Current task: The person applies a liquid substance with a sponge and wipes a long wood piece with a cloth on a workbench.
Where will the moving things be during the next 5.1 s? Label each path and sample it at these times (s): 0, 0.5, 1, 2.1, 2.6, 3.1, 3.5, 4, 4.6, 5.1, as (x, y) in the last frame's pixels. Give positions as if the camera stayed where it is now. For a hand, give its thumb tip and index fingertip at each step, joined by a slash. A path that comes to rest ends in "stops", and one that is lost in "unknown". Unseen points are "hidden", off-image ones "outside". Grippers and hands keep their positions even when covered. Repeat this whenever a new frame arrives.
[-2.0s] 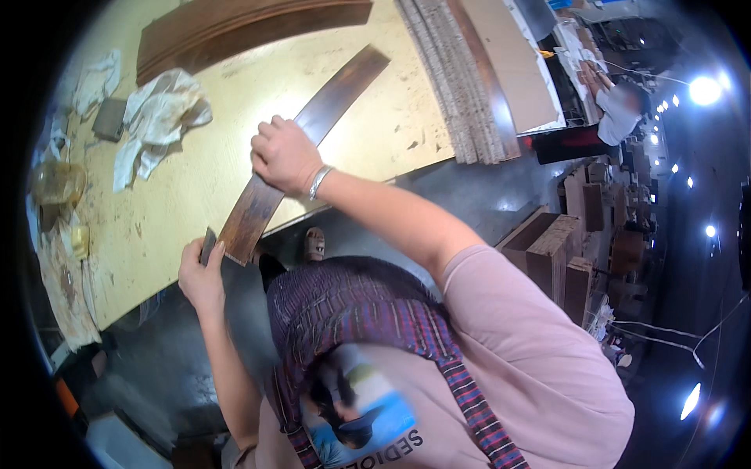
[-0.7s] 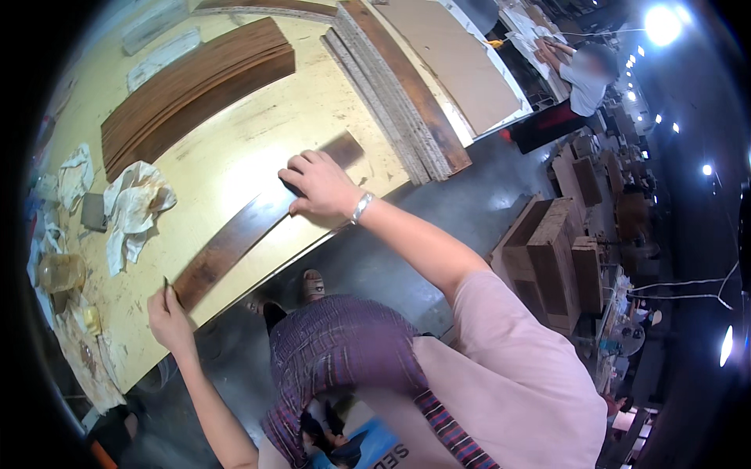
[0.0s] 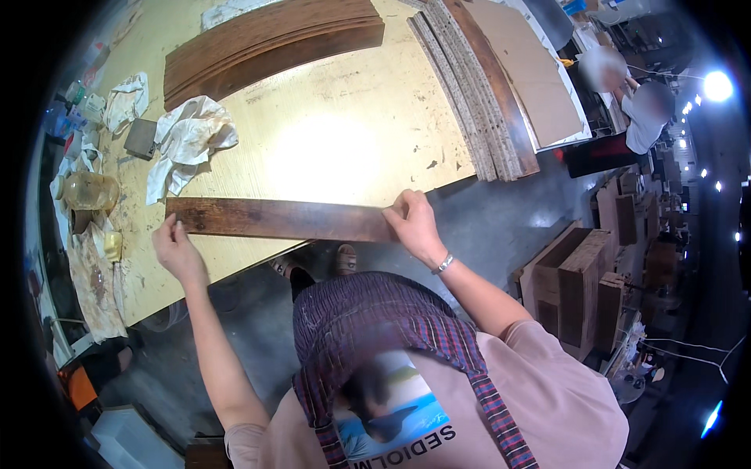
long dark wood plank: (285, 219) (278, 227) (277, 226) (260, 235) (265, 91) (277, 70) (289, 32) (299, 27) (267, 67) (261, 113)
thin metal scraper blade: (175, 220) (232, 219) hidden (150, 250) stops
yellow sponge: (113, 245) (113, 245) (113, 245) (116, 242) (129, 209) (213, 87) (320, 162) (291, 193) (307, 141) (205, 77)
left hand: (178, 224)/(174, 216) (238, 224)/(237, 218) (362, 263)/(370, 254) (127, 247)/(111, 239) (121, 217)/(130, 197) (219, 131)/(211, 78) (307, 204)/(307, 154) (271, 221)/(276, 175) (285, 184)/(295, 127) (216, 111)/(201, 70)
right hand: (383, 215)/(399, 214) (369, 225)/(384, 226) (367, 225)/(379, 224) (329, 258)/(340, 250) (277, 223)/(281, 179) (289, 107)/(285, 106) (298, 47)/(292, 45) (308, 25)/(302, 29) (278, 76)/(271, 78) (292, 132)/(288, 129)

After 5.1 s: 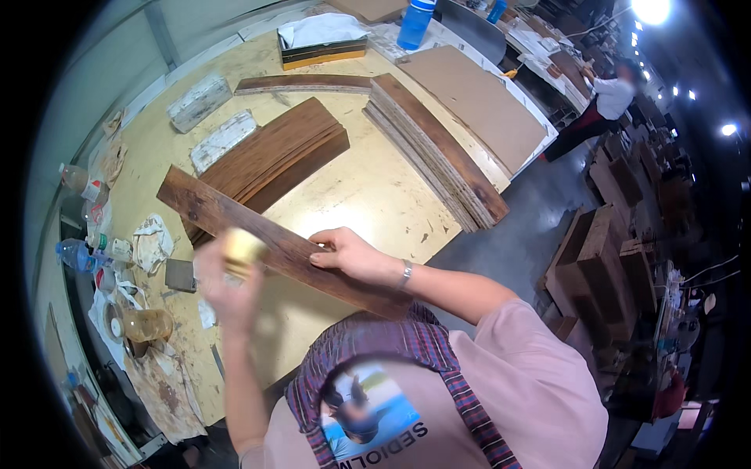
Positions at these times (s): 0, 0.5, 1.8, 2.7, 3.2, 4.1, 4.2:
long dark wood plank: (282, 250) (295, 263) (347, 265) (367, 294) (371, 275) (378, 279) (378, 279)
yellow sponge: (242, 251) (194, 248) (214, 273) (218, 270) (247, 278) (248, 283) (238, 286)
left hand: (250, 260)/(226, 234) (208, 258)/(182, 238) (211, 289)/(206, 257) (227, 288)/(211, 251) (247, 301)/(237, 260) (244, 303)/(241, 266) (240, 303)/(236, 268)
right hand: (311, 259)/(306, 254) (333, 275)/(325, 271) (365, 260)/(383, 269) (368, 285)/(392, 279) (373, 268)/(401, 265) (379, 271)/(407, 268) (379, 272)/(407, 269)

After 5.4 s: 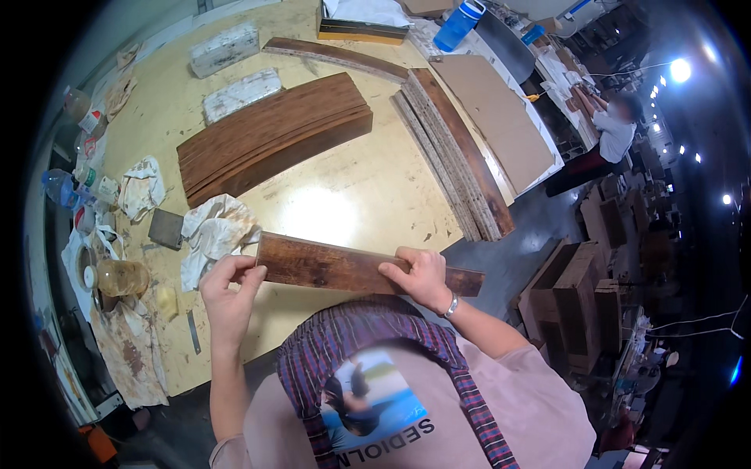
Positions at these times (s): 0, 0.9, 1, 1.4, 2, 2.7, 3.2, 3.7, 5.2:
long dark wood plank: (370, 272) (360, 276) (359, 273) (369, 273) (367, 274) (339, 272) (352, 243) (344, 228) (338, 187)
yellow sponge: (165, 301) (165, 300) (168, 291) (239, 282) (237, 267) (166, 287) stops
left hand: (252, 268)/(251, 262) (171, 304)/(154, 293) (181, 296)/(162, 280) (238, 296)/(229, 257) (233, 286)/(222, 247) (225, 274)/(216, 247) (315, 221)/(317, 233) (247, 167)/(258, 163) (260, 227)/(248, 230)
right hand: (378, 267)/(402, 269) (371, 269)/(394, 272) (368, 266)/(391, 270) (371, 267)/(398, 270) (370, 268)/(396, 273) (362, 267)/(370, 287) (375, 265)/(366, 263) (369, 255)/(361, 250) (376, 196)/(382, 165)

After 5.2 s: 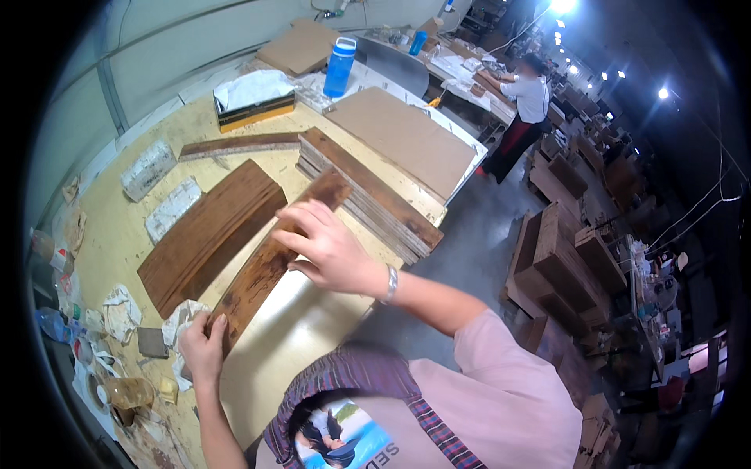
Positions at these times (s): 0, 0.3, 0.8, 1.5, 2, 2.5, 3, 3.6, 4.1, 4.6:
long dark wood plank: (265, 265) (276, 310) (286, 332) (304, 357) (292, 370) (277, 372) (284, 372) stops
thin metal scraper blade: (197, 415) (197, 415) (197, 415) (197, 415) (204, 423) (227, 439) (247, 390) (255, 371) (289, 351) (349, 316)
left hand: (221, 317)/(214, 321) (216, 307)/(209, 323) (242, 320)/(229, 333) (263, 346)/(259, 350) (212, 432)/(209, 433) (239, 451)/(229, 448) (248, 404)/(241, 400) (264, 378)/(262, 377) (292, 364)/(292, 366) (337, 341)/(336, 338)
right hand: (293, 262)/(284, 237) (298, 286)/(299, 282) (299, 320)/(321, 319) (309, 345)/(328, 344) (285, 354)/(297, 354) (312, 360)/(300, 341) (346, 355)/(325, 333) (346, 356)/(330, 334) (352, 351)/(338, 326) (356, 347)/(347, 323)

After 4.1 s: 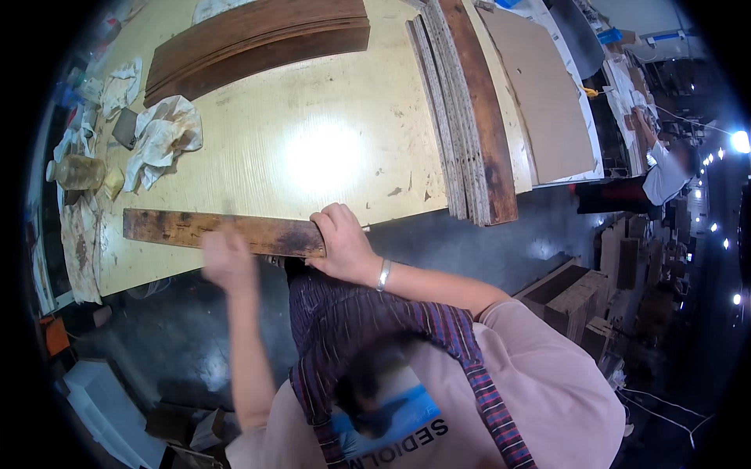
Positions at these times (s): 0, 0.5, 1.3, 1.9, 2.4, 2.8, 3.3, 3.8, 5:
long dark wood plank: (225, 232) (225, 233) (224, 232) (226, 229) (224, 233) (224, 231) (224, 229) (223, 233) (203, 221)
thin metal scraper blade: (229, 215) (324, 221) (329, 218) (272, 204) (213, 221) (201, 217) (269, 216) (249, 242) (123, 253)
left hand: (236, 229)/(234, 231) (301, 236)/(302, 233) (301, 233)/(299, 236) (281, 220)/(280, 220) (215, 230)/(214, 224) (202, 224)/(197, 217) (276, 228)/(276, 222) (249, 253)/(245, 246) (173, 223)/(176, 240)
right hand: (312, 258)/(315, 220) (319, 257)/(327, 225) (318, 255)/(331, 232) (327, 250)/(341, 240) (321, 260)/(336, 239) (321, 259)/(338, 242) (323, 257)/(340, 247) (320, 259)/(317, 231) (305, 147)/(282, 122)

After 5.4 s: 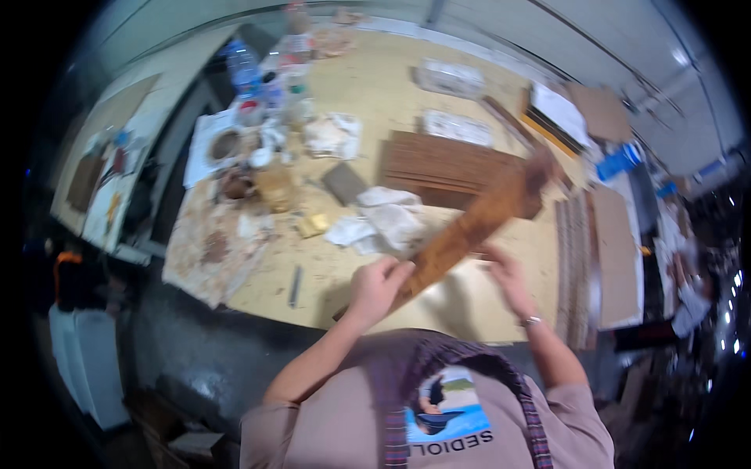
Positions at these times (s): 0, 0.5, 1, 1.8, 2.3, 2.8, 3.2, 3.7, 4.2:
long dark wood plank: (460, 238) (451, 261) (449, 278) (452, 289) (454, 286) (443, 280) (445, 274) (444, 276) (473, 213)
yellow sponge: (312, 224) (313, 226) (402, 261) (390, 227) (392, 208) (392, 232) (348, 193) (395, 237) (478, 238)
left hand: (410, 265)/(401, 275) (316, 237)/(311, 215) (401, 281)/(390, 251) (387, 249)/(384, 219) (384, 228)/(383, 198) (396, 248)/(386, 220) (357, 207)/(338, 185) (391, 256)/(391, 225) (463, 245)/(484, 218)
right hand: (488, 265)/(484, 247) (478, 293)/(476, 296) (473, 317)/(473, 318) (477, 324)/(480, 325) (480, 324)/(482, 326) (477, 326)/(475, 324) (476, 315)/(475, 316) (473, 314)/(476, 318) (484, 233)/(476, 238)

